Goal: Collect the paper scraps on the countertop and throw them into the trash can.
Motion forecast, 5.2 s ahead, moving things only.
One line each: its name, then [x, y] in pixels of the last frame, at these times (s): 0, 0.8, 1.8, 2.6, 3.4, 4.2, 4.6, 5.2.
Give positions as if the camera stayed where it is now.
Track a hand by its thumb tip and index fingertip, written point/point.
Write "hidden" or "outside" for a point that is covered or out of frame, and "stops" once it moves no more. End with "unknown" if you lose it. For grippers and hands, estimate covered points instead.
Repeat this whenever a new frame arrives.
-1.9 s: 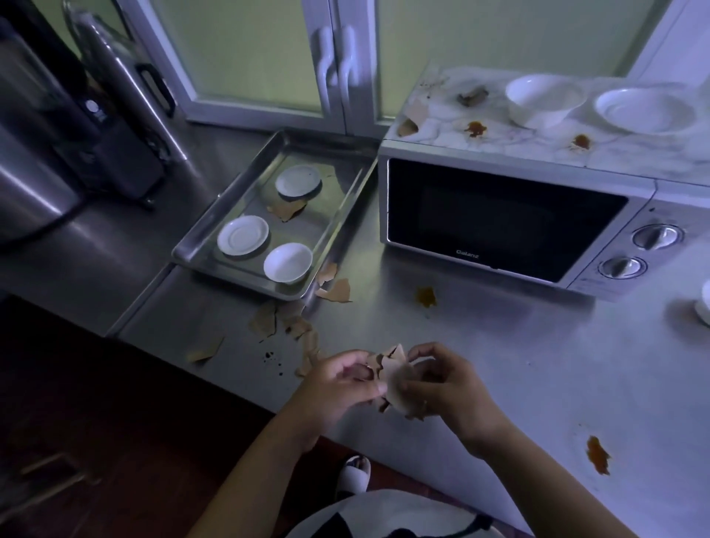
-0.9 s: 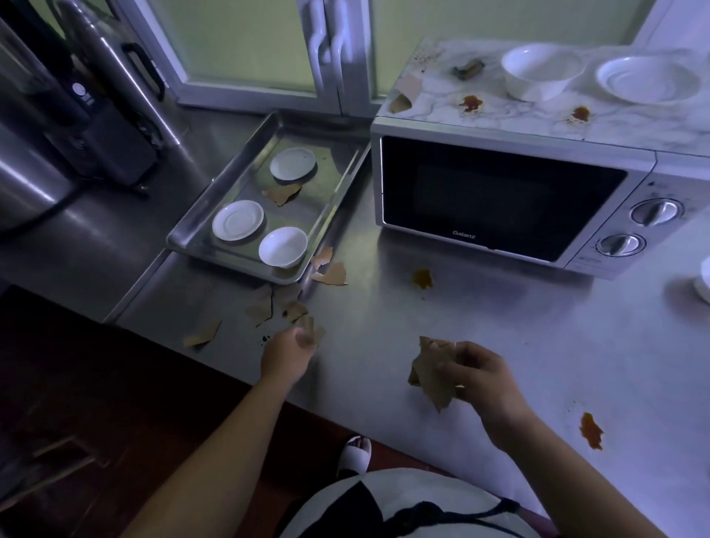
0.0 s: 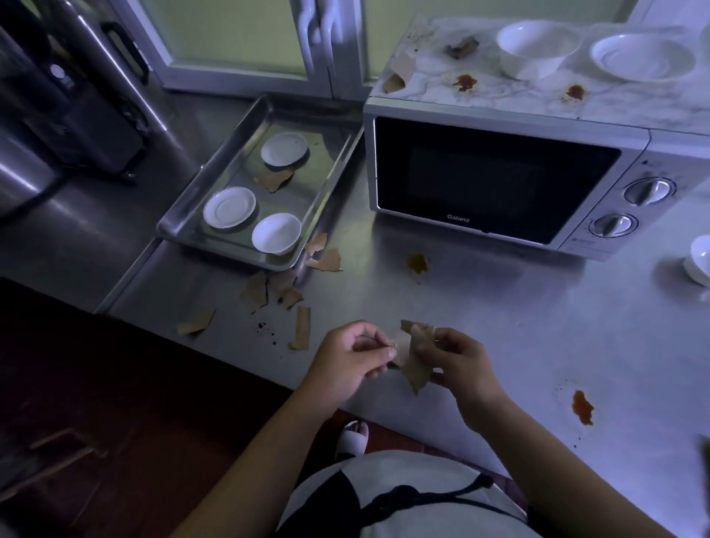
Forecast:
bunch of brown paper scraps: [414, 355] [385, 354] [378, 351] [302, 349] [210, 345] [230, 358] [233, 336] [288, 338]
brown paper strip: [302, 328] [300, 318] [319, 330] [284, 358] hidden hidden hidden hidden
curved brown paper scrap: [195, 323] [195, 323] [195, 323] [195, 323] [195, 323] [216, 317] hidden hidden
left hand: [390, 354]/[387, 347] [315, 341]/[310, 336] [323, 325]/[322, 314] [290, 343]/[286, 333] [199, 326]/[197, 316] [196, 316]/[195, 315] [228, 331]/[228, 318] [244, 311]/[250, 305]
right hand: [420, 347]/[417, 340] [392, 352]/[391, 342] [383, 352]/[385, 341] [303, 347]/[302, 337] [214, 338]/[220, 331] [233, 352]/[241, 345] [234, 331]/[239, 325] [291, 333]/[302, 322]

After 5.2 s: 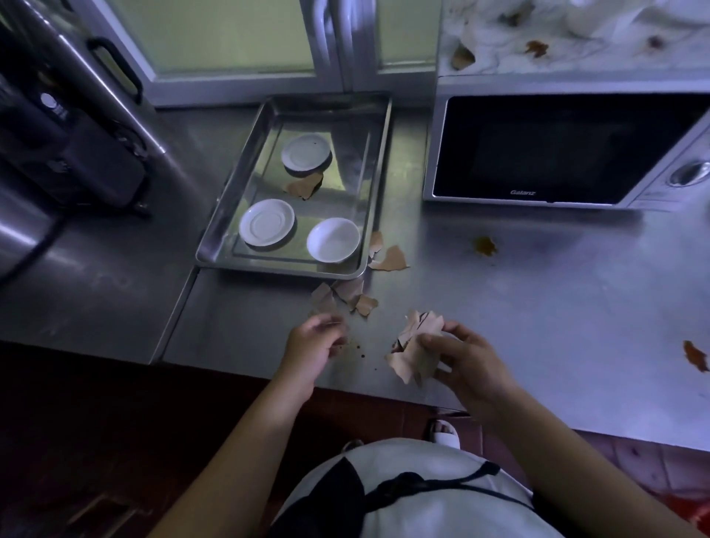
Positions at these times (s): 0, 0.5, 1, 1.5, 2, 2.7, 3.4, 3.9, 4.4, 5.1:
bunch of brown paper scraps: [416, 347] [473, 364] [478, 358] [483, 341] [463, 337] [449, 324] [437, 359] [371, 347] [377, 361] [469, 404]
wide pale brown paper scrap: [324, 298] [324, 299] [319, 306] [364, 318] [450, 337] hidden hidden hidden hidden hidden
pale brown paper scrap: [348, 289] [348, 289] [348, 289] [348, 289] [348, 289] [348, 289] [348, 289] hidden hidden [369, 307]
left hand: [342, 329]/[344, 321] [327, 308]/[315, 309] [322, 318]/[310, 306] [359, 317]/[356, 309] [441, 323]/[438, 314] [376, 304]/[372, 305] [347, 309]/[343, 313] [346, 307]/[347, 303] [350, 309]/[358, 311] [362, 309]/[362, 306]
right hand: [421, 341]/[423, 328] [476, 357]/[477, 347] [483, 350]/[481, 337] [486, 329]/[482, 318] [472, 329]/[456, 313] [454, 313]/[452, 304] [442, 355]/[446, 343] [385, 343]/[378, 324] [390, 363]/[388, 331] [478, 404]/[484, 386]

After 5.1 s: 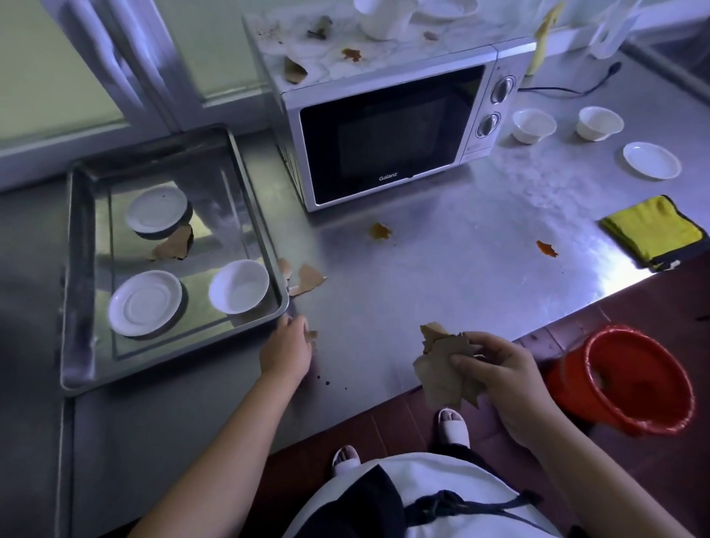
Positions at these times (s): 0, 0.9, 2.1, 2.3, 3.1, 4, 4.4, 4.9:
bunch of brown paper scraps: [447, 367] [531, 304] [500, 280] [493, 276] [485, 275] [542, 279] outside outside
pointed brown paper scrap: [308, 280] [308, 280] [331, 276] [335, 275] [336, 273] hidden hidden hidden
small tan paper scrap: [285, 268] [285, 268] [322, 273] [327, 273] [330, 271] hidden hidden hidden
left hand: [305, 339]/[304, 336] [500, 306]/[506, 299] [320, 274]/[313, 271] [329, 280]/[327, 271] [336, 287]/[322, 267] [514, 296]/[521, 265] [671, 310]/[695, 288] outside
right hand: [453, 362]/[450, 345] [512, 309]/[501, 296] [498, 285]/[494, 274] [491, 280]/[486, 270] [486, 276]/[482, 267] [555, 279]/[544, 267] [707, 297]/outside outside

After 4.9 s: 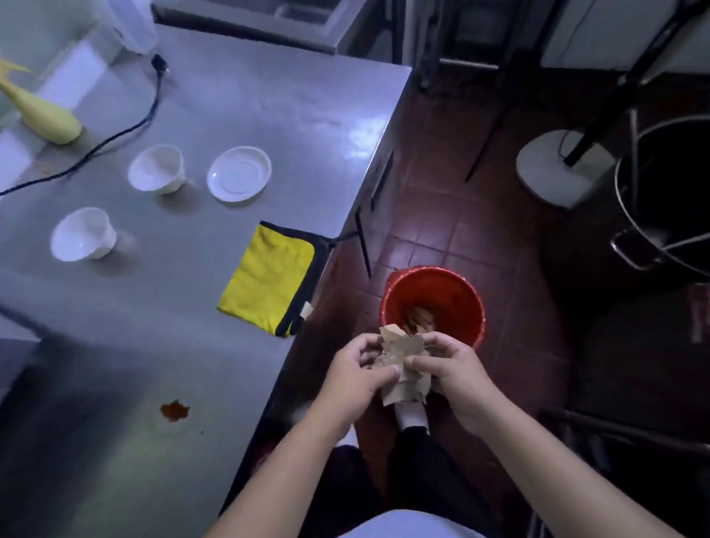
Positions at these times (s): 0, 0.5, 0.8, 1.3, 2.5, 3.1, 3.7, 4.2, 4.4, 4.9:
bunch of brown paper scraps: [403, 366] [412, 342] [421, 330] stops
left hand: [399, 373]/[395, 346] [414, 333]/[410, 324] [424, 321]/[415, 323] [309, 336]/[310, 324] outside outside outside outside outside outside
right hand: [408, 366]/[406, 350] [465, 340]/[461, 341] [469, 333]/[465, 335] [366, 305]/[359, 304] outside outside outside outside outside outside

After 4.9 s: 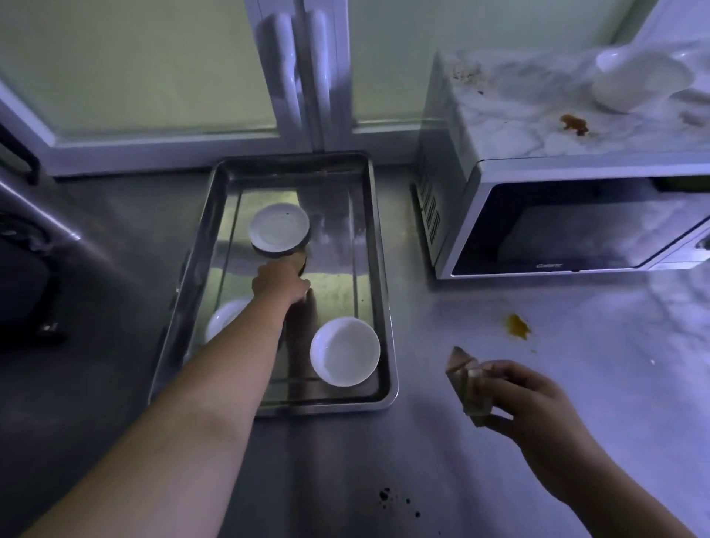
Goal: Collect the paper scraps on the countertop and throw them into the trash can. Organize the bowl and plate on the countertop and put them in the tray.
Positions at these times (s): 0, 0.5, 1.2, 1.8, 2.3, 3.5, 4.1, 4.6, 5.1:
curled brown paper scrap: [467, 382] [514, 402] outside outside outside outside outside hidden hidden
torn brown paper scrap: [295, 262] [319, 255] outside hidden hidden hidden hidden hidden hidden
left hand: [304, 285]/[298, 273] [304, 254]/[307, 261] outside outside outside outside outside outside outside
right hand: [474, 383]/[473, 388] [522, 405]/[517, 406] outside outside outside outside outside outside outside

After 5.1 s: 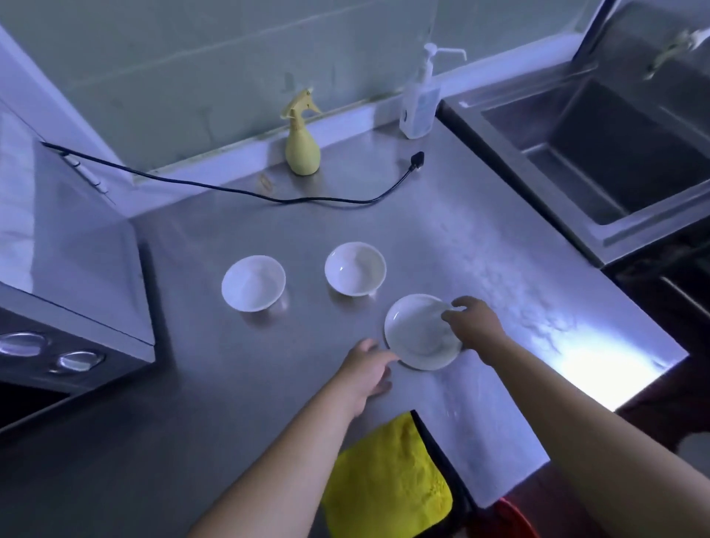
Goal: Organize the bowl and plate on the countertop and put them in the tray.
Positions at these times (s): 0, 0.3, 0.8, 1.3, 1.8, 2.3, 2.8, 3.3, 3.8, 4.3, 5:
white ringed saucer: [423, 332] [398, 344] outside outside outside outside outside outside outside outside outside
left hand: [396, 354]/[387, 340] [368, 362]/[372, 337] outside outside unknown
right hand: [445, 315]/[452, 301] [423, 327]/[424, 318] outside outside outside outside outside outside outside outside outside

